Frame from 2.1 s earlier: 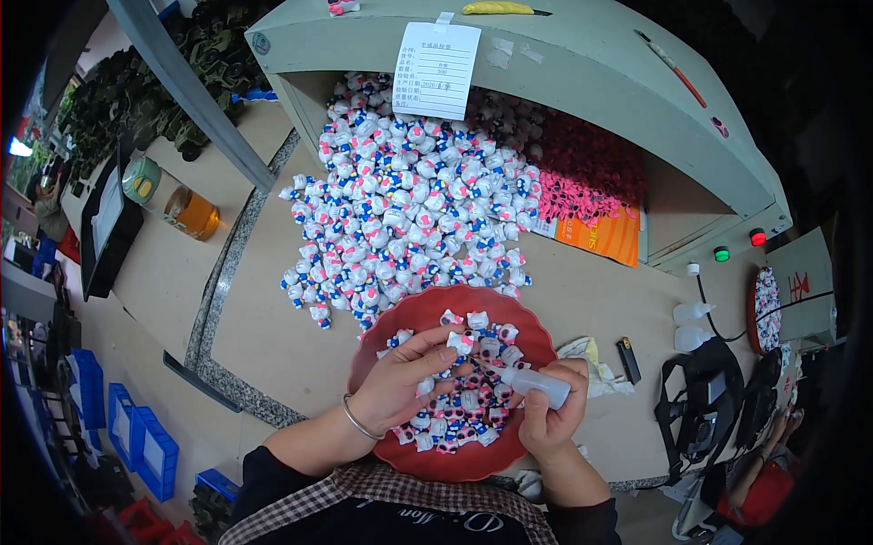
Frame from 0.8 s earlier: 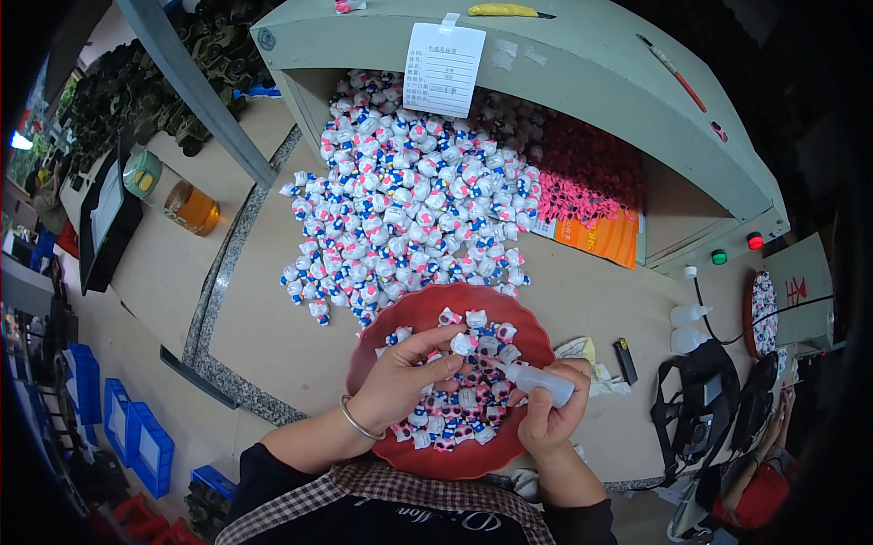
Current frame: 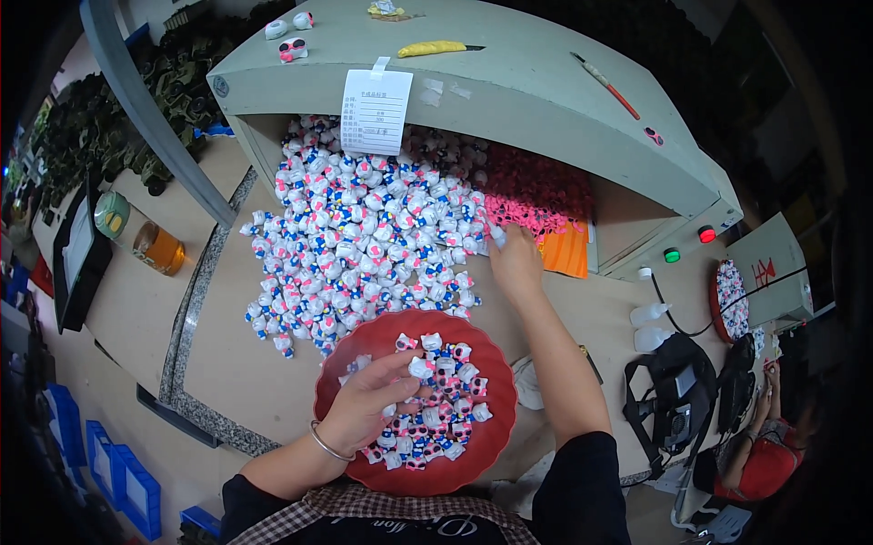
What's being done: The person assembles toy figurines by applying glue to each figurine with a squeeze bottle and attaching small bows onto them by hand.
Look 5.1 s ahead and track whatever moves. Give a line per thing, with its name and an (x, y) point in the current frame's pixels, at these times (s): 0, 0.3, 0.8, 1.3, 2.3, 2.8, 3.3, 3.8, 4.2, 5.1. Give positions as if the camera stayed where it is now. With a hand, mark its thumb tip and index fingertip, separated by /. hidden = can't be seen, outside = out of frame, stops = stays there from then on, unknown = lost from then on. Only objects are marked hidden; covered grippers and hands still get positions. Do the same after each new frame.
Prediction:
translucent glue squeeze bottle: (498, 236) (531, 255) (495, 253) (489, 377) (482, 375) (483, 394) (487, 377) (486, 376) (492, 399) (478, 395)
white cat figurine: (420, 368) (425, 369) (425, 370) (442, 395) (432, 400) (438, 393) (442, 406) (443, 401) (445, 389) (435, 386)
tiny pink and black bow: hidden hidden hidden hidden hidden (446, 372) (446, 379) (449, 376) (452, 404) (437, 395)
left hand: (410, 382)/(415, 354) (413, 381)/(419, 354) (415, 384)/(422, 356) (430, 411)/(444, 378) (417, 413)/(433, 382) (428, 410)/(438, 377) (430, 424)/(443, 393) (428, 419)/(442, 384) (430, 405)/(438, 372) (425, 399)/(431, 373)
right hand: (493, 241)/(507, 231) (510, 258)/(522, 252) (496, 259)/(502, 245) (460, 375)/(461, 363) (445, 379)/(453, 370) (454, 381)/(460, 372) (453, 377)/(455, 376) (452, 377)/(458, 375) (461, 405)/(468, 400) (441, 399)/(443, 379)

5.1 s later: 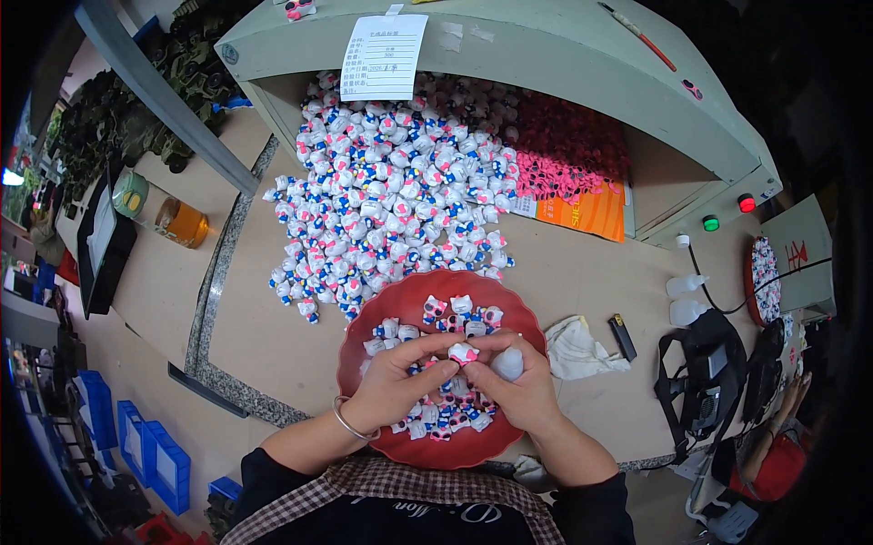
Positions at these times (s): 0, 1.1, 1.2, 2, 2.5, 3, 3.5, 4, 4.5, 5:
translucent glue squeeze bottle: (507, 364) (562, 331) (561, 330) (554, 343) (531, 357) (528, 371) (528, 369) (524, 371) (529, 372) (520, 372)
white cat figurine: hidden (427, 338) (430, 339) (455, 347) (446, 335) (444, 331) (443, 332) (444, 332) (440, 332) (447, 337)
left hand: (452, 367)/(460, 339) (435, 347)/(446, 312) (430, 341)/(440, 305) (442, 344)/(455, 323) (438, 348)/(445, 308) (440, 346)/(443, 310) (438, 346)/(443, 313) (439, 346)/(443, 313) (441, 348)/(443, 313) (447, 356)/(449, 320)
right hand: (469, 368)/(472, 345) (537, 339)/(548, 305) (542, 337)/(554, 301) (552, 350)/(550, 325) (519, 368)/(538, 341) (519, 376)/(534, 353) (515, 373)/(532, 354) (508, 374)/(526, 355) (519, 378)/(535, 356) (509, 377)/(525, 355)

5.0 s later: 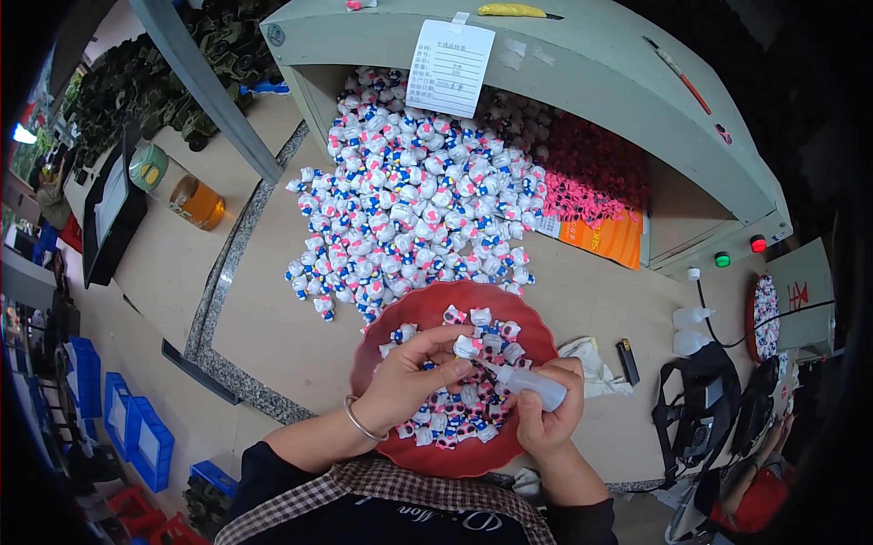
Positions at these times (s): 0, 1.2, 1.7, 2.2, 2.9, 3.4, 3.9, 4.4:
translucent glue squeeze bottle: (535, 387) (558, 220) (569, 244) (578, 346) (542, 355) (539, 361) (536, 368) (533, 369)
white cat figurine: (467, 347) (464, 346) (467, 346) (456, 333) (422, 313) (407, 307) (465, 353) (482, 382)
left hand: (466, 366)/(469, 330) (460, 365)/(464, 330) (462, 364)/(468, 330) (452, 349)/(459, 319) (419, 328)/(420, 295) (404, 322)/(406, 290) (461, 368)/(472, 333) (475, 402)/(490, 365)
right hand: (524, 391)/(541, 371) (558, 216)/(561, 206) (566, 247)/(569, 235) (555, 334)/(556, 327) (527, 358)/(529, 345) (513, 366)/(513, 363) (506, 371)/(512, 362) (498, 374)/(494, 360)

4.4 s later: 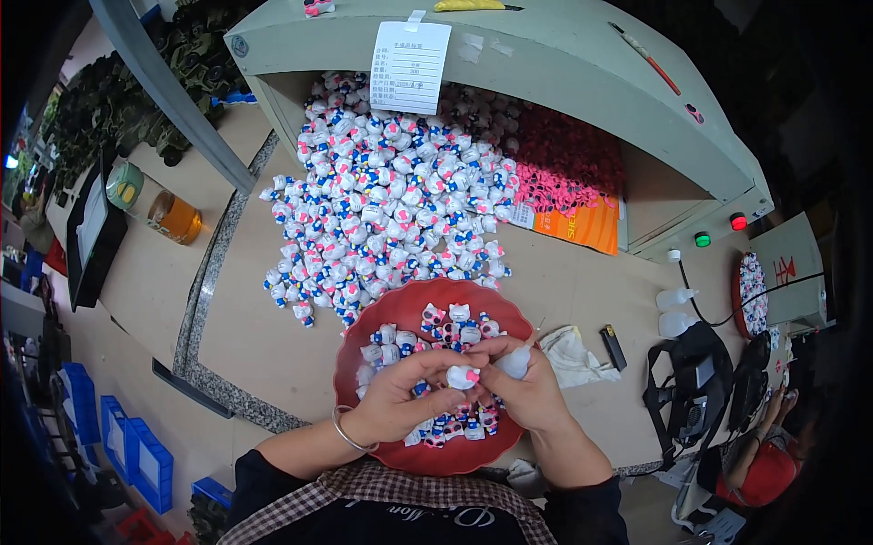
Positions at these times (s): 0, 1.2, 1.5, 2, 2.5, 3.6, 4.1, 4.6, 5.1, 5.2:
translucent glue squeeze bottle: (514, 361) (495, 385) (490, 390) (500, 394) (513, 399) hidden (530, 357) (521, 360) (513, 363) (520, 361)
white cat figurine: (462, 377) (402, 317) (393, 315) (393, 309) (452, 357) (396, 313) (429, 335) (404, 315) (455, 368) (451, 366)
left hand: (458, 398)/(469, 361) (399, 335)/(399, 299) (391, 330)/(393, 297) (390, 327)/(392, 295) (446, 371)/(458, 341) (392, 328)/(401, 300) (426, 350)/(431, 319) (400, 332)/(405, 302) (450, 390)/(462, 355) (448, 389)/(460, 353)
right hand: (479, 369)/(474, 355) (475, 395)/(456, 384) (486, 397)/(471, 379) (459, 395)/(451, 381) (487, 368)/(489, 368) (507, 369)/(493, 358) (498, 365)/(496, 336) (496, 365)/(484, 351) (479, 360)/(479, 340) (483, 360)/(483, 346)

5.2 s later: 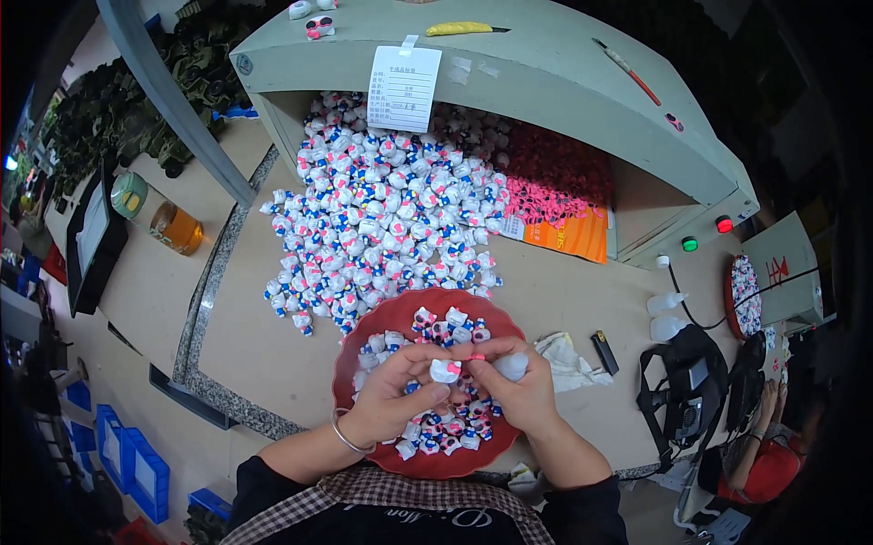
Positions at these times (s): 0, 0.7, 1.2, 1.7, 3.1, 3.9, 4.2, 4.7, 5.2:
translucent glue squeeze bottle: (511, 365) (513, 373) (511, 381) (494, 374) (531, 354) (530, 357) (528, 356) (536, 343) (492, 343)
white cat figurine: hidden hidden hidden hidden hidden hidden (287, 270) (379, 199) (453, 353)
tiny pink and black bow: (476, 357) (471, 366) (465, 380) (454, 373) hidden hidden hidden hidden hidden
left hand: (442, 393)/(453, 359) (448, 389)/(453, 359) (445, 383)/(450, 347) (443, 378)/(450, 348) (272, 312)/(267, 294) (309, 303)/(293, 272) (297, 277)/(288, 253) (395, 209)/(391, 187) (455, 379)/(471, 328)
right hand: (476, 365)/(476, 352) (476, 371)/(485, 362) (474, 385)/(482, 383) (459, 376)/(468, 370) (504, 359)/(511, 333) (506, 354)/(511, 334) (507, 355)/(510, 336) (517, 346)/(527, 320) (464, 359)/(471, 330)

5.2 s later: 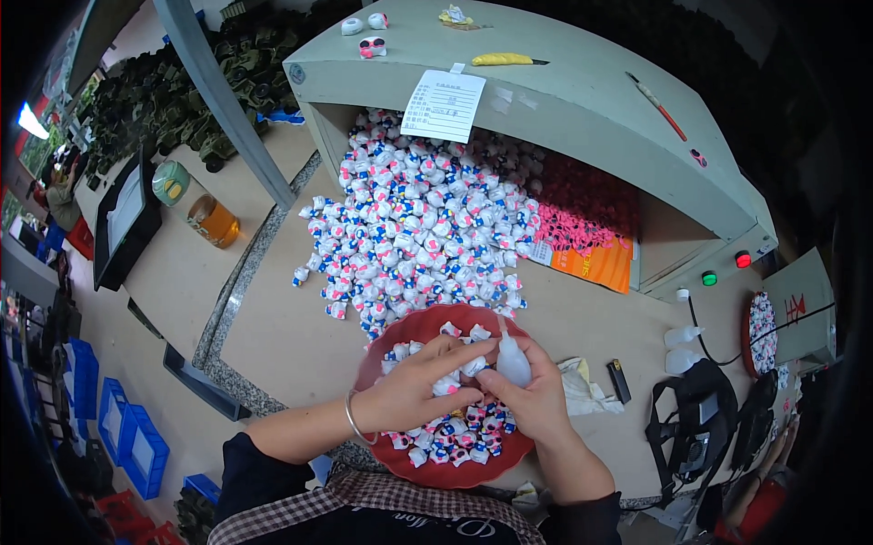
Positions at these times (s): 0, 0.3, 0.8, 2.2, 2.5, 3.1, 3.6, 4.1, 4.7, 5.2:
translucent glue squeeze bottle: (511, 361) (506, 369) (610, 347) (542, 387) (534, 396) stops
white cat figurine: (473, 367) (464, 377) (464, 357) (460, 354) (460, 355) (460, 357) (461, 357) (461, 357) (470, 364) (464, 360)
left hand: (472, 392)/(493, 345) (471, 389)/(478, 351) (450, 358)/(466, 337) (451, 367)/(462, 340) stops
right hand: (483, 373)/(492, 347) (491, 380)/(494, 360) (596, 353)/(601, 327) (532, 394)/(547, 374) (527, 402)/(541, 384) (523, 401)/(541, 384) stops

